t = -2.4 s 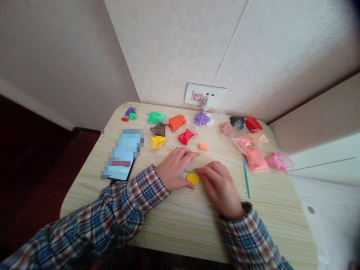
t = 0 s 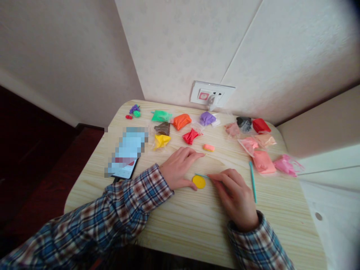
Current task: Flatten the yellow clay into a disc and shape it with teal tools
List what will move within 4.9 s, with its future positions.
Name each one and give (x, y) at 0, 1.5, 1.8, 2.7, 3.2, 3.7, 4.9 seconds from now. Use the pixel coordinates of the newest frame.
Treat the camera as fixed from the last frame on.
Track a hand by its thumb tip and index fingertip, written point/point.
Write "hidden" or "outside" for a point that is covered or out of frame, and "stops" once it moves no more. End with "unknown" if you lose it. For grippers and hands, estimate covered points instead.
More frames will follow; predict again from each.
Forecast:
yellow clay disc: (199, 181) (192, 177) (193, 178) (195, 179) stops
teal flat sculpting tool: (203, 175) (192, 170) (201, 172) (199, 170) (198, 172) (201, 173) (193, 172)
right hand: (214, 180)/(207, 177) (202, 173)/(195, 172) (212, 174)/(204, 173) (210, 174)/(203, 172) (209, 177)/(201, 174) (211, 177)/(203, 174) (204, 177)/(197, 176)

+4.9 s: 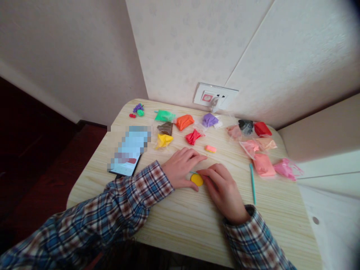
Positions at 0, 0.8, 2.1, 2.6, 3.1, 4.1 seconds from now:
teal flat sculpting tool: (195, 172) (198, 173) (201, 172) stops
right hand: (205, 177)/(198, 176) (208, 177)/(201, 175) (211, 177)/(204, 174) (214, 178)/(206, 175) stops

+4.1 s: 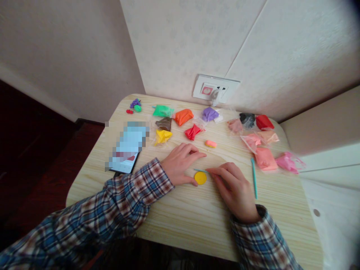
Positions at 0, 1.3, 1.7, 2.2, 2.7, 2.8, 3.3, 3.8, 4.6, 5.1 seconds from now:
teal flat sculpting tool: (202, 170) (201, 170) (195, 171) (197, 171) (198, 172) (206, 171) (207, 173) (205, 172) (200, 172) (200, 171)

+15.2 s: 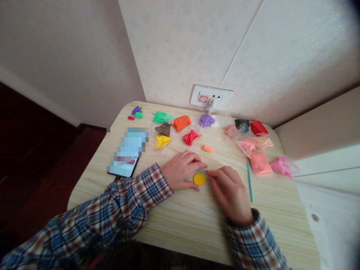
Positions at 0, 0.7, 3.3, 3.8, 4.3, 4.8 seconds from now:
left hand: (202, 191)/(206, 167) (200, 190)/(205, 165) (200, 186)/(206, 163) (200, 188)/(206, 157) (201, 188)/(203, 154) (200, 186)/(202, 153)

